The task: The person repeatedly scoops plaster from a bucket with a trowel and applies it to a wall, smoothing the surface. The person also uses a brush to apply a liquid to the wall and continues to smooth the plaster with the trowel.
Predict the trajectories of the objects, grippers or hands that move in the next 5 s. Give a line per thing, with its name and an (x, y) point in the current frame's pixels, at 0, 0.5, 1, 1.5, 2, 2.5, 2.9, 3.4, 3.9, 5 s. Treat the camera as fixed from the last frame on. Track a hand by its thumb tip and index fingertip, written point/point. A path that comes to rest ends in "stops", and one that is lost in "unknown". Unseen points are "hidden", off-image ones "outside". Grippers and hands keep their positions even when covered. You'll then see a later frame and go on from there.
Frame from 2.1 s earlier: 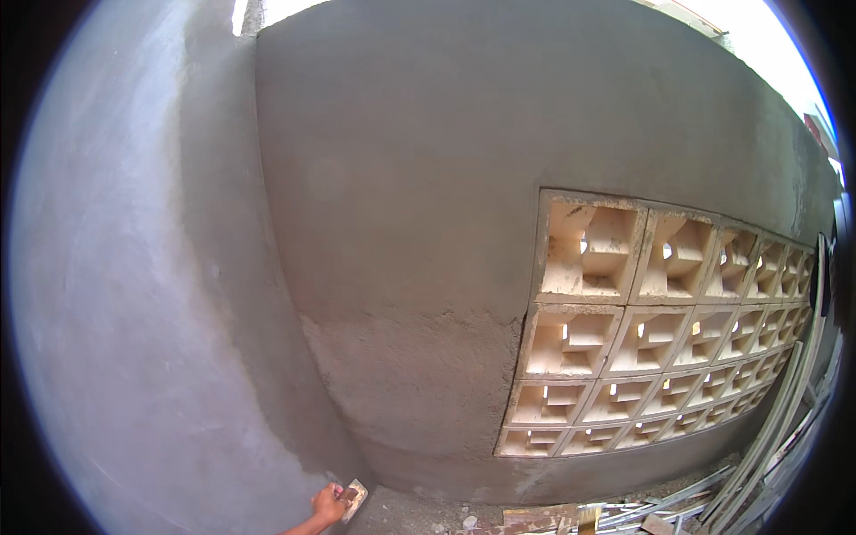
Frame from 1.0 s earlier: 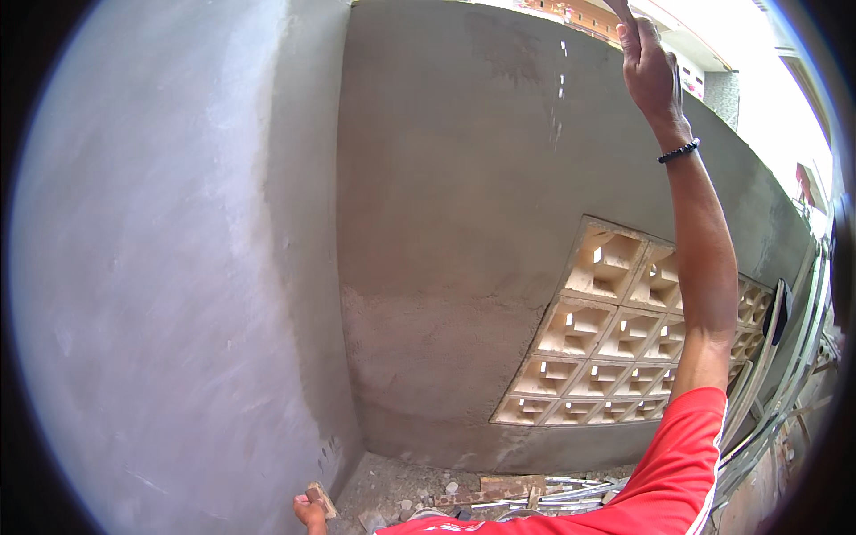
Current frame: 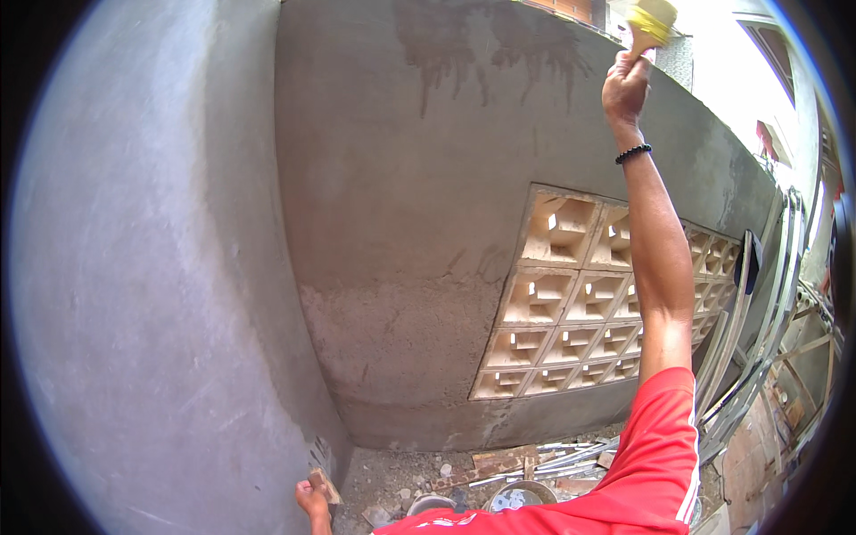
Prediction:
wooden plastering float: (325, 487) (330, 478) (333, 476) (334, 465) (351, 459) (372, 452) (384, 438) (375, 440) (402, 446) (373, 482)
yellow paintbrush with wooden handle: (649, 29) outside outside (322, 24) (414, 30) (589, 40) (502, 30) (633, 32) (600, 343) (537, 519)
left hand: (322, 488)/(310, 483) (329, 482)/(316, 477) (333, 477)/(321, 475) (335, 471)/(324, 468) (352, 465)/(340, 461) (372, 454)/(359, 449) (382, 440)/(368, 433) (374, 438)/(362, 432) (401, 443)/(393, 438) (374, 480)/(368, 477)
right hand: (619, 52)/(622, 56) outside outside (342, 39)/(355, 37) (431, 63)/(441, 64) (560, 68)/(556, 75) (500, 54)/(506, 60) (594, 45)/(598, 55) (600, 372)/(603, 370) (540, 530)/(539, 534)

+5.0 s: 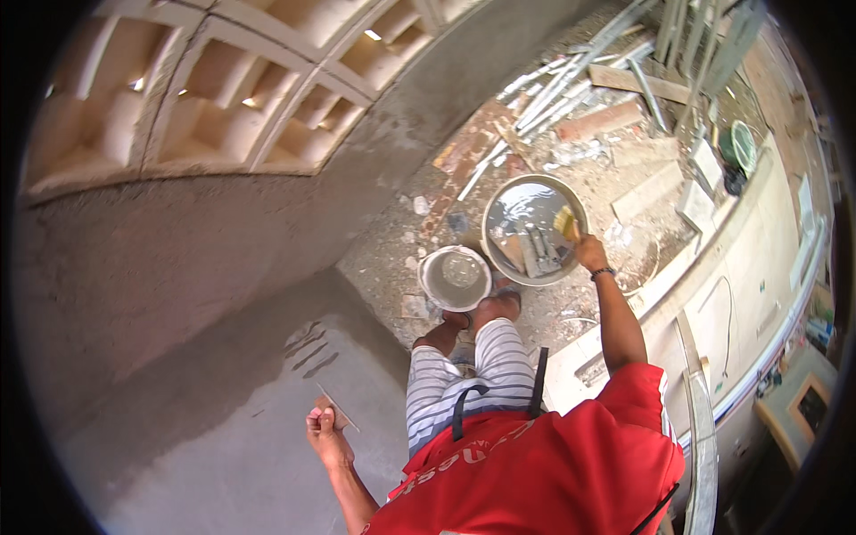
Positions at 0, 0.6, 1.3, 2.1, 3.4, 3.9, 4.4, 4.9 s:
wooden plastering float: (333, 412) (355, 399) (302, 414) (303, 412) (332, 415) (333, 422) (289, 441) (423, 410)
yellow paintbrush with wooden handle: (570, 226) (569, 209) hidden hidden hidden hidden (576, 227) (550, 220)
left hand: (332, 410)/(324, 412) (341, 397)/(333, 396) (299, 417)/(293, 414) (301, 416)/(297, 414) (331, 421)/(322, 418) (336, 429)/(327, 428) (288, 459)/(253, 427) (391, 462)/(354, 412)
right hand: (581, 244)/(584, 246) (562, 229)/(564, 224) unknown

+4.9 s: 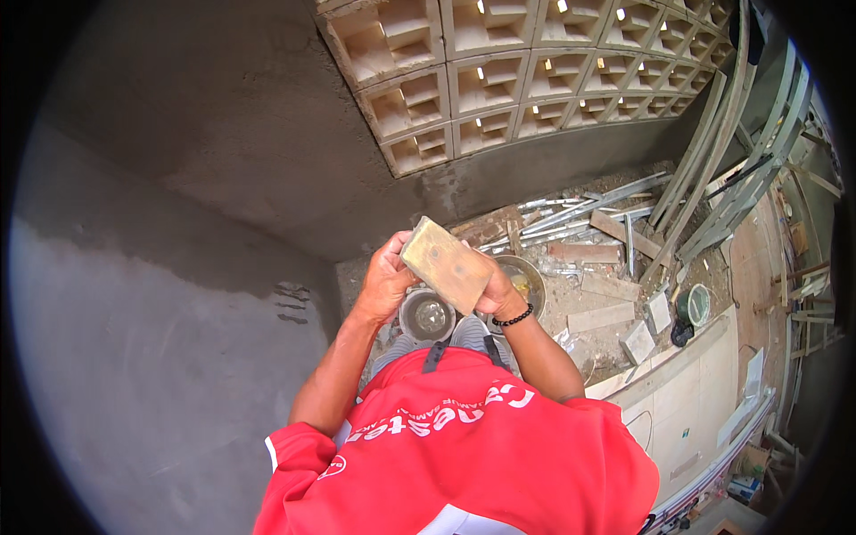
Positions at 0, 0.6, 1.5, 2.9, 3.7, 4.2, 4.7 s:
wooden plastering float: (445, 265) (507, 307) hidden hidden hidden hidden hidden
left hand: (428, 268)/(422, 237) (342, 365)/(338, 358) (278, 326)/(271, 316) (131, 351)/(124, 353) (132, 351)/(127, 353) stops
right hand: (464, 249)/(443, 249) (504, 312)/(509, 308) (502, 201)/(504, 192) unknown

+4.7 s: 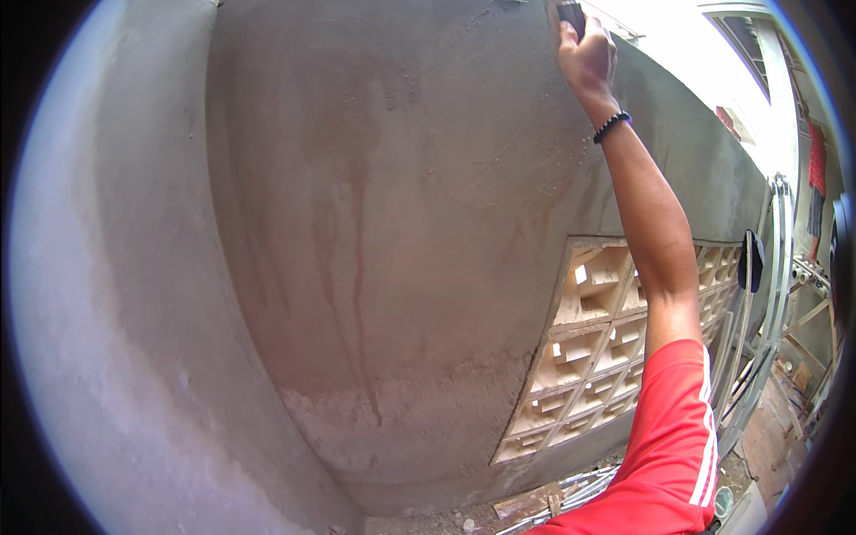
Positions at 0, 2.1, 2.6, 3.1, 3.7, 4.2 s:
wooden plastering float: (566, 24) (594, 96) (600, 48) (595, 132) (565, 145) (543, 171)
right hand: (566, 24)/(582, 16) (602, 92)/(614, 77) (612, 43)/(624, 43) (603, 135)/(613, 115) (588, 139)/(597, 121) (564, 172)/(572, 151)

